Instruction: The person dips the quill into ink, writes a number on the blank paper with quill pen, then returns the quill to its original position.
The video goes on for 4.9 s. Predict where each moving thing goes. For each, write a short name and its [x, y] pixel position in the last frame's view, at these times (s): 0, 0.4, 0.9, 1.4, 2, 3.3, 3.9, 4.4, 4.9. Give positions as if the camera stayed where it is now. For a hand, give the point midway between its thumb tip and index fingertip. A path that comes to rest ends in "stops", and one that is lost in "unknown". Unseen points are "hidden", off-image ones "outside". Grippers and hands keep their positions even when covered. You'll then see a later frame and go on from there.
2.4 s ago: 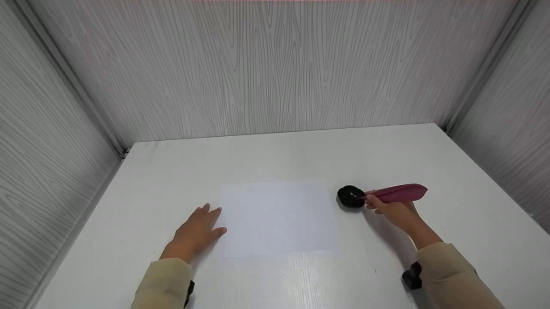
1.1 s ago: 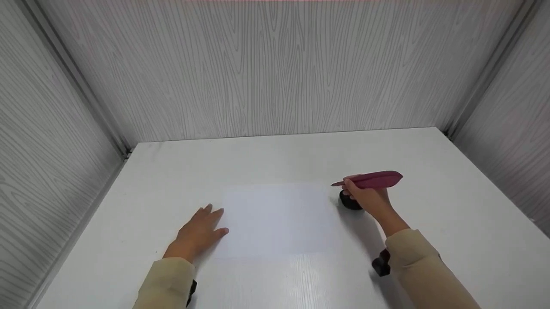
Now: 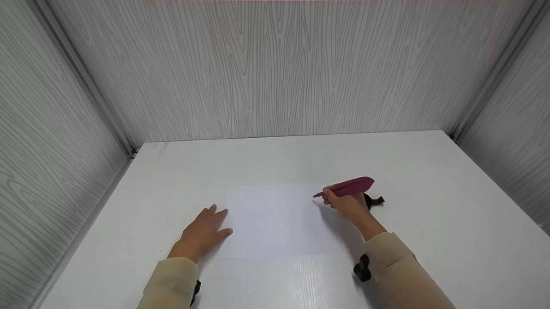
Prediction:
maroon feather quill pen: [345, 188] [341, 191] [340, 192] [340, 194] [338, 198] [340, 208] [345, 210] [353, 211] [359, 209]
right hand: [321, 187] [319, 190] [317, 192] [315, 195] [312, 201] [314, 217] [320, 219] [328, 218] [334, 214]

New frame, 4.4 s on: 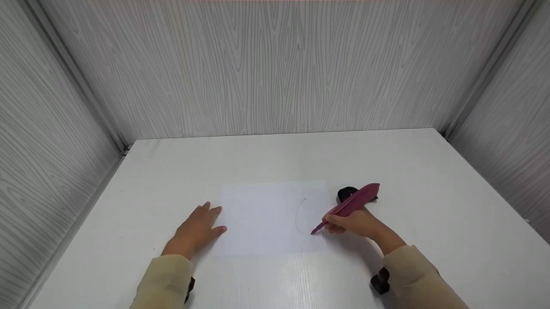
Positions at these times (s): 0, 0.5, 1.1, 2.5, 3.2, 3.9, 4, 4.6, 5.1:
maroon feather quill pen: [346, 208] [352, 206] [353, 202] [339, 197] [334, 199] [331, 201] [331, 201] [339, 190] [346, 182]
right hand: [322, 215] [328, 212] [327, 207] [314, 201] [308, 204] [307, 207] [306, 207] [309, 191] [315, 180]

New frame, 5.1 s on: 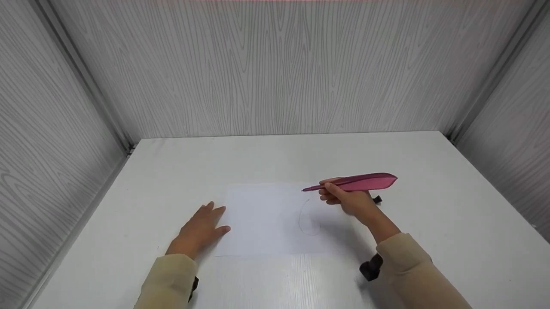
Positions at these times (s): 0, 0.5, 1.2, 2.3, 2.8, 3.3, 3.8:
maroon feather quill pen: [351, 184] [364, 179] [393, 181] [418, 186] [400, 199] [391, 223] [388, 230]
right hand: [319, 181] [332, 173] [360, 171] [384, 177] [373, 191] [377, 206] [376, 209]

